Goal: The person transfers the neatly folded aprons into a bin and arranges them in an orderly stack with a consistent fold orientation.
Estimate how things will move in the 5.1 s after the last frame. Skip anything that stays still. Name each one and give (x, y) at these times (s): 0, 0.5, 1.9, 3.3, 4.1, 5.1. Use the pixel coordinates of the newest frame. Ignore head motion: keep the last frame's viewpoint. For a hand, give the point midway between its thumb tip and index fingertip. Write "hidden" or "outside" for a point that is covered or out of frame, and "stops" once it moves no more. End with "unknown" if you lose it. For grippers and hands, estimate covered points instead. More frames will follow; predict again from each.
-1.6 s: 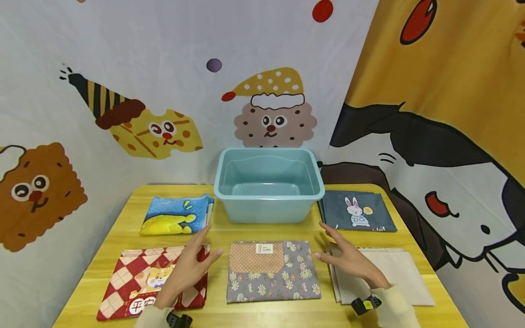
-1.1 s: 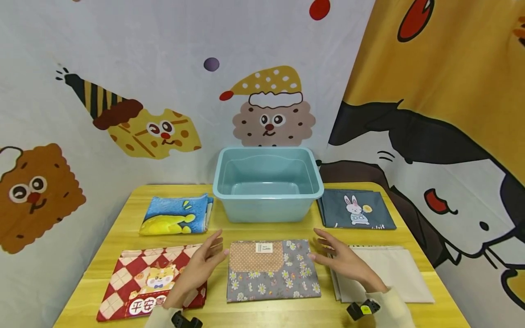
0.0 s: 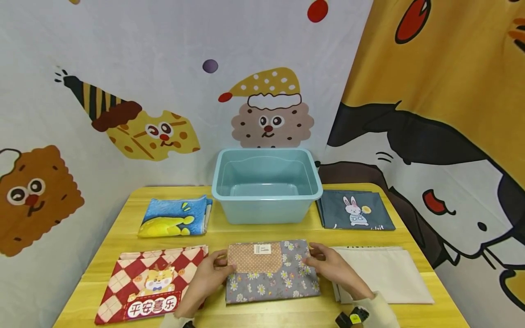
folded gray daisy-print apron: (272, 271) (271, 272) (270, 259) (268, 213) (266, 199) (267, 179)
left hand: (233, 260) (232, 265) (229, 244) (224, 206) (225, 192) (227, 172)
right hand: (308, 252) (305, 256) (307, 242) (311, 202) (308, 185) (307, 168)

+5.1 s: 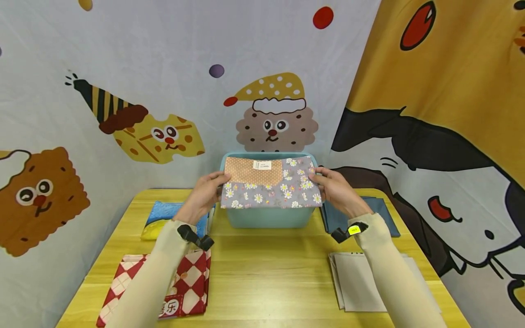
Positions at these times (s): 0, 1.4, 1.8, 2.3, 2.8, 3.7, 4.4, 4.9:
folded gray daisy-print apron: (271, 182) (269, 164) (266, 194) stops
left hand: (231, 175) (233, 155) (226, 154) (230, 154) (237, 166) (256, 195) (281, 230) (299, 253)
right hand: (311, 172) (306, 156) (313, 158) (310, 160) (311, 167) (325, 182) (342, 199) (354, 218)

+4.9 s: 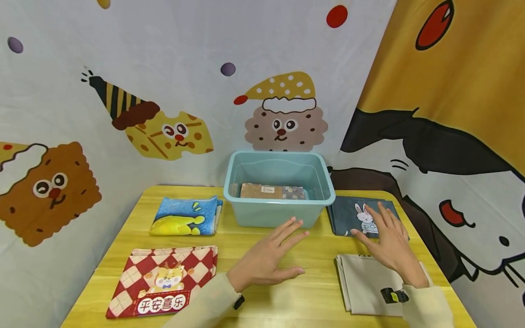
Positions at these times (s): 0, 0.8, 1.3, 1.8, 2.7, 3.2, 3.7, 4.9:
folded cream apron: (381, 284) (381, 284) (381, 284) (384, 287) (377, 286) (365, 283) (350, 278) (315, 270)
left hand: (307, 253) (333, 280) (348, 303) (353, 319) (342, 315) (331, 313) (316, 309) (279, 294)
right hand: (363, 220) (373, 257) (387, 277) (388, 278) (376, 275) (365, 272) (352, 270) (318, 262)

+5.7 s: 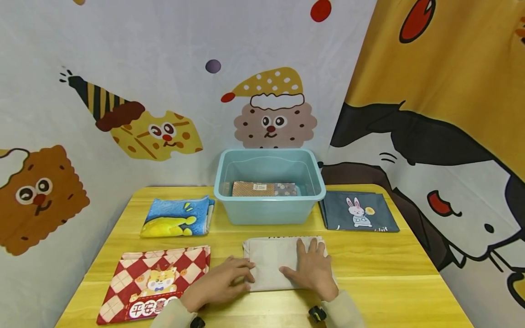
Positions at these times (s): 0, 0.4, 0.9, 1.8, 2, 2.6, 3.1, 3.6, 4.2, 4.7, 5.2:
folded cream apron: (286, 264) (284, 263) (285, 263) (286, 263) (286, 264) (285, 267) (284, 265) (281, 263) (278, 256) (276, 250) (274, 242)
left hand: (252, 287) (249, 286) (250, 270) (242, 252) (241, 253) (247, 262) (247, 259) (245, 256) (239, 242) (235, 234) (231, 227)
right hand: (292, 255) (289, 255) (300, 249) (319, 248) (320, 249) (318, 253) (317, 256) (316, 253) (318, 244) (319, 238) (318, 230)

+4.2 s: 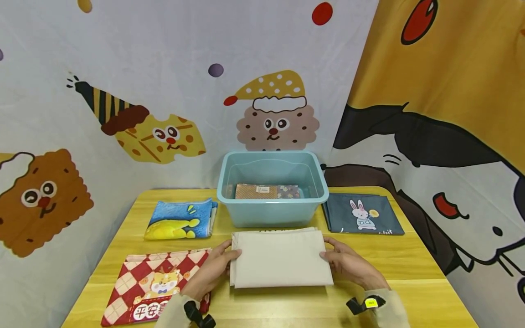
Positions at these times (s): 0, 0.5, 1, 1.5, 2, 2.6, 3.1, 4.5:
folded cream apron: (281, 259) (279, 252) (277, 245) (276, 235) (273, 220) (271, 199) (271, 185) (272, 165)
left hand: (241, 245) (238, 236) (233, 229) (233, 219) (231, 204) (231, 186) (232, 173) (236, 152)
right hand: (321, 247) (322, 240) (320, 233) (320, 221) (317, 204) (313, 183) (313, 173) (308, 154)

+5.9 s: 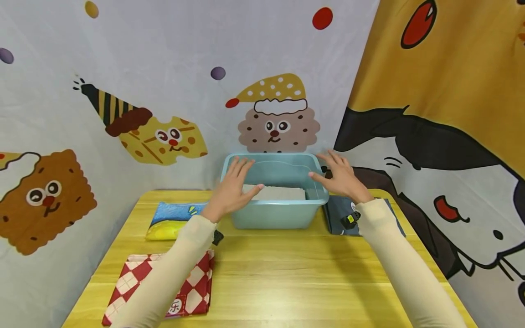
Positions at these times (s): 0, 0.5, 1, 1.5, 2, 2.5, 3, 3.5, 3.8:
left hand: (259, 174) (282, 189) (308, 206) (333, 230) (340, 244) (343, 243) (345, 245) stops
right hand: (317, 166) (331, 170) (344, 176) (352, 184) (354, 192) (358, 204) (359, 211) stops

